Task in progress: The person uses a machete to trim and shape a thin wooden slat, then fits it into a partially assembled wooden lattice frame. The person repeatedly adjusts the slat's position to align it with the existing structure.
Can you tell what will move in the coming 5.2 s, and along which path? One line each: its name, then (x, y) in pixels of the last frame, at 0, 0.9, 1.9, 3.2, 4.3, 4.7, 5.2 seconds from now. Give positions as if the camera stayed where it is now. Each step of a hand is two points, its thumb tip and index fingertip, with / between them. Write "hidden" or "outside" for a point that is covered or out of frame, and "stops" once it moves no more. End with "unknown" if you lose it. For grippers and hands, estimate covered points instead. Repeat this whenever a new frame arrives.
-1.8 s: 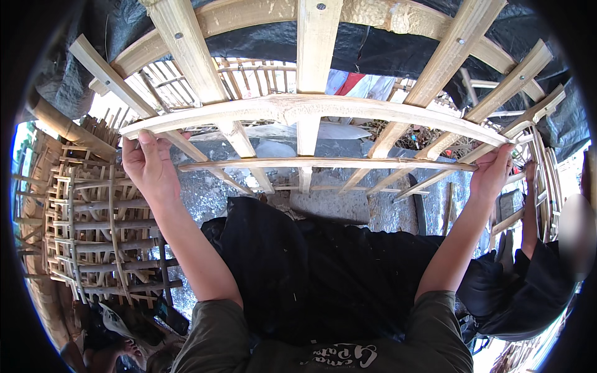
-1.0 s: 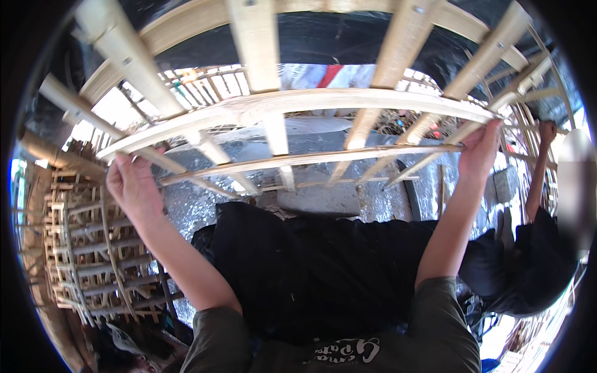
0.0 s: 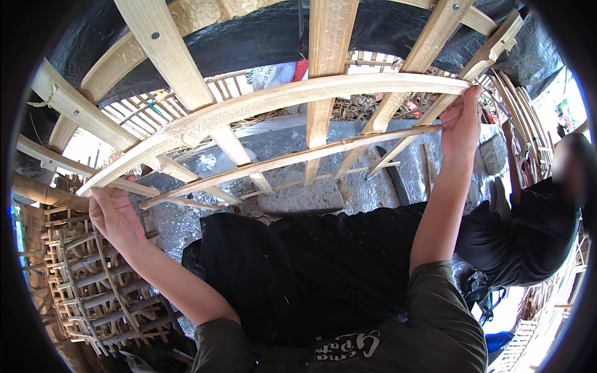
thin bamboo slat: (277, 95) (280, 97) (246, 107) stops
bamboo lattice frame: (272, 162) (274, 162) (237, 151) stops
right hand: (474, 84)/(452, 101) (471, 86)/(445, 85) (472, 85)/(456, 100) (473, 85)/(453, 82) (475, 88)/(457, 88) (475, 89)/(455, 87) (476, 93)/(454, 83)

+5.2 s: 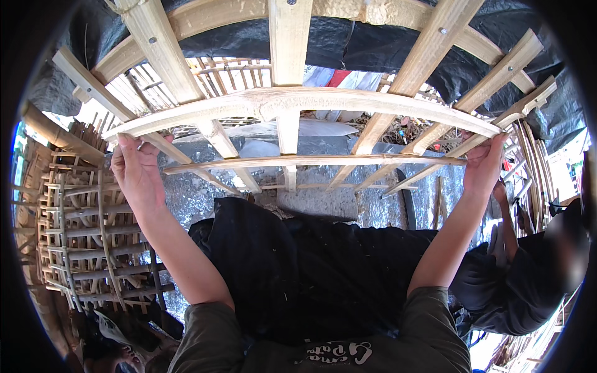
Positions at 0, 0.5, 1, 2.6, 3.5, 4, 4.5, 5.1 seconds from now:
thin bamboo slat: (300, 98) (338, 97) (340, 103) hidden (266, 174) (263, 178) (263, 176) (257, 172)
bamboo lattice frame: (288, 142) (325, 157) (325, 160) (288, 167) (267, 229) (264, 233) (267, 228) (252, 231)

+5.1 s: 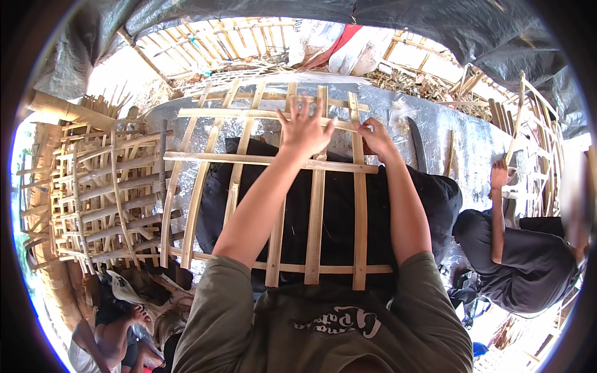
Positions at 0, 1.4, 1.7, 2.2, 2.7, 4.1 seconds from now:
left hand: (336, 119)/(319, 97) (324, 131)/(328, 114) (324, 128)/(329, 113) (328, 129)/(329, 112) stops
right hand: (355, 124)/(360, 129) (356, 126)/(366, 120) (335, 144)/(354, 127) (335, 145)/(355, 126) (336, 146)/(355, 127) (340, 149)/(355, 128)

